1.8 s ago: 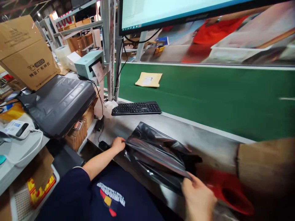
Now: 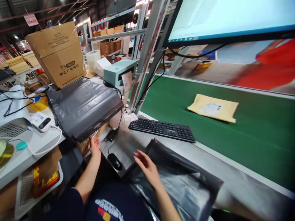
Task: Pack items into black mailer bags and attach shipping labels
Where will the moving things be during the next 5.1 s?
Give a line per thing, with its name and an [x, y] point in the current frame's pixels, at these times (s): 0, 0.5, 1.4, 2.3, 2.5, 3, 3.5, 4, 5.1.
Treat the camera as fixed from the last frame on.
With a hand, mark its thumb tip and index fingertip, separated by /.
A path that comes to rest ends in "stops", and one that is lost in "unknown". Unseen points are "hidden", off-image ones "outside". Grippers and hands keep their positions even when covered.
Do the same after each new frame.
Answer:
smartphone: [94, 134] [103, 146] outside [240, 196] [233, 196] [223, 192] [210, 188] [146, 157] hidden
left hand: [93, 137]/[95, 138] [105, 159]/[105, 165] [213, 195]/[215, 181] [203, 176]/[197, 169] [200, 177]/[194, 169] [200, 174]/[194, 169] [202, 165]/[189, 168] [151, 154]/[143, 142] unknown
right hand: [134, 158]/[135, 151] [102, 150]/[102, 144] [219, 214]/[241, 209] [206, 200]/[217, 190] [208, 202]/[218, 192] [204, 201]/[216, 191] [200, 200]/[209, 187] [139, 169]/[149, 153] [160, 196]/[167, 187]

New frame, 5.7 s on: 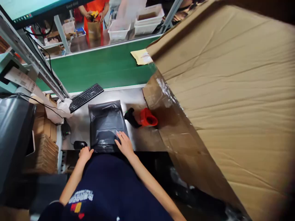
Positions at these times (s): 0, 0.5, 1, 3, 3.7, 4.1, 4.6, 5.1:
black mailer bag: [107, 126] [107, 125] [107, 118] [113, 119] [111, 123] [110, 119] [108, 114] [108, 112]
left hand: [97, 147]/[91, 151] [99, 146]/[94, 150] [98, 144]/[96, 146] [93, 136]/[100, 130] [88, 140]/[96, 137] [90, 133]/[90, 136] [89, 113]/[92, 117] [104, 116]/[103, 109]
right hand: [116, 139]/[115, 133] [103, 125]/[105, 118] [102, 139]/[101, 140] [170, 178]/[170, 181] [135, 141]/[123, 137] [131, 133]/[127, 136] [125, 110]/[124, 115] [108, 114]/[109, 109]

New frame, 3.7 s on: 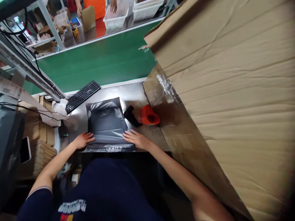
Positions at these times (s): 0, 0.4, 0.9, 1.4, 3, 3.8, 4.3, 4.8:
black mailer bag: [107, 125] [107, 122] [104, 116] [106, 114] [97, 117] [97, 117] [97, 117] [106, 114]
white shipping label: [10, 90] [10, 90] [10, 90] [10, 90] [9, 92] [103, 110] [100, 110] [106, 114]
left hand: [86, 143]/[94, 139] [87, 136]/[87, 139] [86, 114]/[89, 118] [101, 117]/[100, 110] outside [89, 109]/[90, 112] [89, 113]/[88, 116] [97, 115]/[97, 116]
right hand: [135, 141]/[122, 138] [129, 135]/[126, 137] [122, 110]/[123, 114] [105, 114]/[106, 109] unknown

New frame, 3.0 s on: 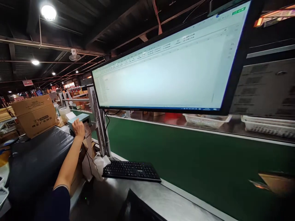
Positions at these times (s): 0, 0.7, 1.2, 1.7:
black mailer bag: [141, 210] [141, 210] [141, 210] outside
white shipping label: [85, 129] [152, 218] [147, 215] outside
left hand: [81, 123]/[82, 123] [134, 197]/[132, 200] [129, 199]/[126, 203] [137, 215]/[137, 218]

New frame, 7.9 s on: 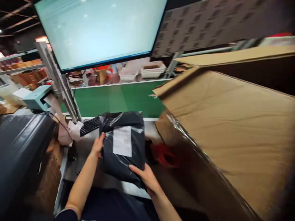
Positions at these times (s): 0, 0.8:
black mailer bag: [122, 147] [188, 192]
white shipping label: [122, 141] [203, 198]
left hand: [106, 132]/[110, 138] [168, 139]/[155, 149]
right hand: [131, 168]/[129, 161] outside

